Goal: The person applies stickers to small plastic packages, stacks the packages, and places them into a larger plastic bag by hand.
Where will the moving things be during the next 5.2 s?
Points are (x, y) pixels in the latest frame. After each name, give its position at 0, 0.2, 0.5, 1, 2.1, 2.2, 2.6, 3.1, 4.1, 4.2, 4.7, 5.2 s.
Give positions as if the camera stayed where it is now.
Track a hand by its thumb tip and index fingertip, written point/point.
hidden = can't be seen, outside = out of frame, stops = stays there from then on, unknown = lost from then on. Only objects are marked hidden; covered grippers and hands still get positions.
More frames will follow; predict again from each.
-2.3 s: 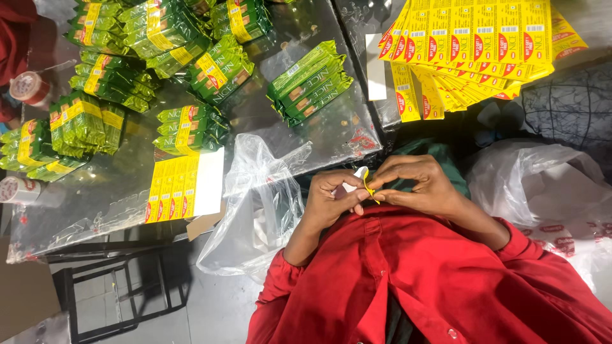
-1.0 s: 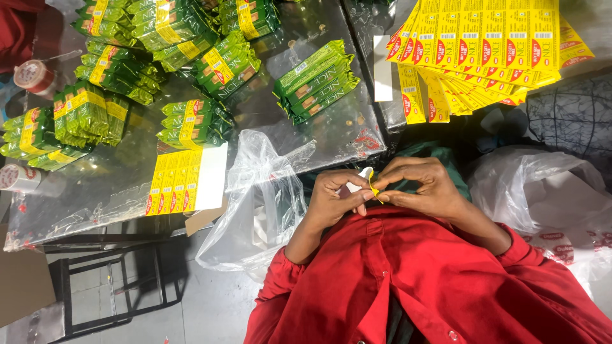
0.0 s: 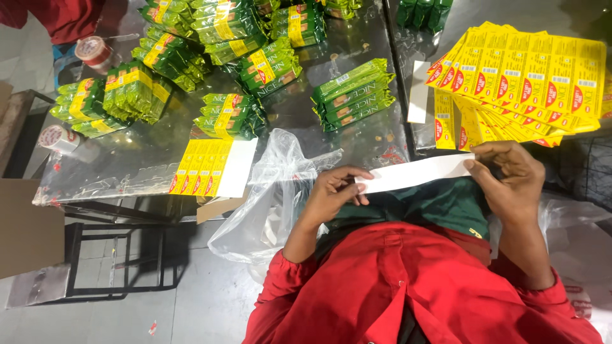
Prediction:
yellow sticker label: (417, 173) (415, 182) (378, 177) (375, 186) (373, 198) (373, 198) stops
white backing strip: (417, 173) (415, 182) (375, 178) hidden (382, 192) (383, 193) (384, 197) stops
left hand: (365, 185)/(372, 175) (367, 223)/(380, 199) (360, 195)/(361, 189) (373, 188)/(366, 177) (381, 196)/(379, 196) (381, 197)/(378, 196) (381, 200)/(380, 197) (385, 199)/(383, 195) stops
right hand: (468, 162)/(477, 155) (458, 160)/(466, 150) (408, 173)/(409, 152) (394, 181)/(395, 165) (389, 206)/(386, 191) (388, 206)/(386, 193) (387, 212)/(387, 194) (392, 209)/(392, 193) stops

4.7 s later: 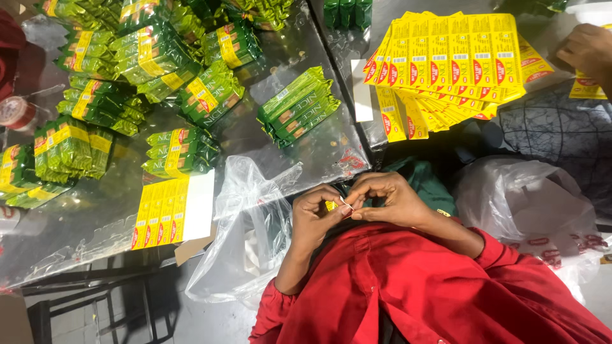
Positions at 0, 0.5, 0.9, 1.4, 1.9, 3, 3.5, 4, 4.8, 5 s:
yellow sticker label: (336, 207) (338, 209) (337, 208) (336, 209) (337, 209) (335, 212) (311, 156) (329, 155) (355, 171) (342, 170)
white backing strip: (345, 204) (347, 203) (345, 203) (343, 203) (347, 203) (352, 191) (478, 168) hidden hidden hidden
left hand: (346, 208)/(342, 205) (347, 208)/(344, 204) (345, 208)/(342, 204) (346, 209)/(340, 206) (347, 212)/(341, 208) (329, 202)/(330, 197) (269, 155)/(257, 149) (305, 151)/(288, 135) (333, 191)/(328, 176) (313, 182)/(305, 169)
right hand: (355, 215)/(349, 202) (356, 213)/(350, 204) (355, 207)/(349, 201) (355, 208)/(347, 203) (353, 203)/(350, 195) (375, 182)/(381, 174) (540, 184)/(538, 178) (542, 218)/(552, 226) (385, 155)/(401, 135) (381, 171)/(396, 157)

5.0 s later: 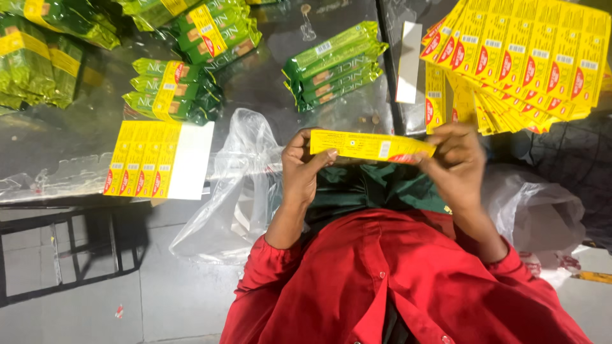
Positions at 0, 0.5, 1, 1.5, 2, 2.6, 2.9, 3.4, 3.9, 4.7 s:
yellow sticker label: (371, 146) (400, 134) (483, 165) (479, 166) (437, 166) (415, 153) (412, 153) (385, 134) (343, 118) (337, 127)
bundle of green biscuit packets: (334, 66) (334, 66) (349, 73) (359, 67) (381, 111) (374, 113) (375, 113) (365, 108) (328, 97) (327, 103)
left hand: (334, 152)/(327, 135) (362, 154)/(363, 137) (328, 98)/(321, 52) (343, 97)/(334, 71) (367, 156)/(363, 130) (370, 156)/(370, 137) (370, 155)/(371, 136) (351, 146)/(353, 111) (317, 117)/(304, 57) (325, 139)/(278, 105)
right hand: (415, 156)/(438, 144) (383, 148)/(390, 133) (414, 148)/(415, 144) (413, 158)/(418, 152) (398, 148)/(400, 150) (383, 134)/(386, 139) (383, 134)/(388, 139) (374, 137)/(395, 106) (363, 124)/(370, 106) (318, 165)/(329, 107)

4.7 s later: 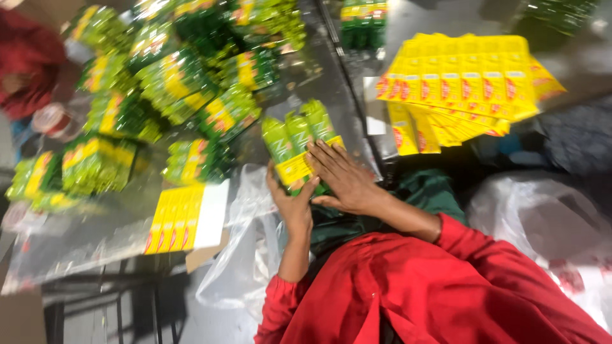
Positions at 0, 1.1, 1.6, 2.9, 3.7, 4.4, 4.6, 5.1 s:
yellow sticker label: (308, 162) (145, 151) (156, 137) stops
bundle of green biscuit packets: (302, 148) (151, 154) (154, 142) stops
yellow sticker label with white backing: (374, 105) (374, 105) (374, 105) (374, 105) (362, 111) (304, 147) (304, 148) (312, 157)
yellow sticker label with white backing: (374, 105) (374, 105) (374, 105) (374, 105) (362, 111) (305, 147) (306, 148) (314, 157)
left hand: (317, 180)/(276, 159) (178, 154)/(165, 150) (328, 162)/(314, 142) (330, 162)/(319, 147) (330, 163)/(318, 150) (311, 156)/(315, 148) (309, 158)/(313, 149) (305, 158)/(312, 153)
right hand: (313, 201)/(311, 152) (336, 174)/(336, 156) (341, 173)/(341, 156) (342, 172)/(341, 157) (372, 136)/(369, 126) (327, 181)/(323, 168) (327, 179)/(323, 161) (325, 179)/(321, 159)

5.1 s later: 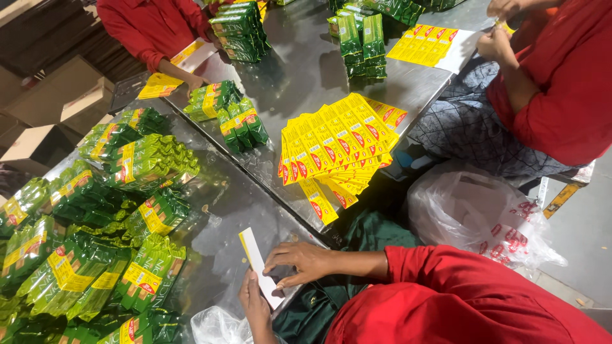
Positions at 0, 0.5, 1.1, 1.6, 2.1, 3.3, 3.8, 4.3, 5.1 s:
yellow sticker label with white backing: (260, 268) (260, 256) (249, 267) (252, 268) (258, 257) (306, 258) (240, 230) (228, 240) (233, 261)
yellow sticker label with white backing: (262, 267) (263, 257) (253, 256) (260, 251) (273, 234) hidden hidden hidden hidden
left hand: (253, 274)/(258, 264) (261, 264)/(254, 253) (271, 265)/(257, 253) (271, 263)/(260, 258) (265, 260)/(263, 257) (308, 267)/(308, 260) (240, 242)/(227, 224) (229, 246)/(219, 232) (223, 238)/(225, 233)
right hand: (281, 288)/(267, 272) (278, 288)/(261, 254) (279, 274)/(265, 253) (281, 254)/(273, 245) (286, 243)/(285, 243) (296, 235)/(288, 222) (247, 204)/(241, 194) (233, 220)/(224, 212) (229, 235)/(218, 231)

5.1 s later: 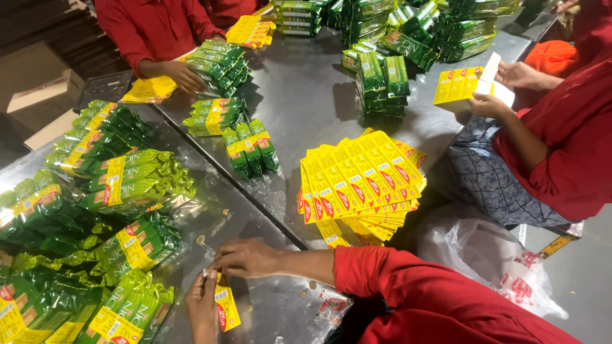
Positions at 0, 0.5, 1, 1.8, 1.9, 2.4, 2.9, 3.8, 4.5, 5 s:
left hand: (213, 273)/(216, 266) (206, 272)/(210, 269) (203, 270)/(212, 269) (212, 273)/(218, 275) (213, 271)/(219, 275) (213, 272)/(219, 274) (218, 270)/(222, 271) (215, 275)/(218, 276) (220, 271)/(221, 272) (226, 274)/(222, 275)
right hand: (226, 272)/(214, 267) (219, 275)/(207, 267) (221, 276)/(208, 264) (225, 269)/(216, 266) (225, 269)/(216, 264) (224, 266)/(216, 263) (225, 262)/(219, 261) (222, 266)/(216, 266) (226, 258)/(221, 260) (226, 259)/(224, 260)

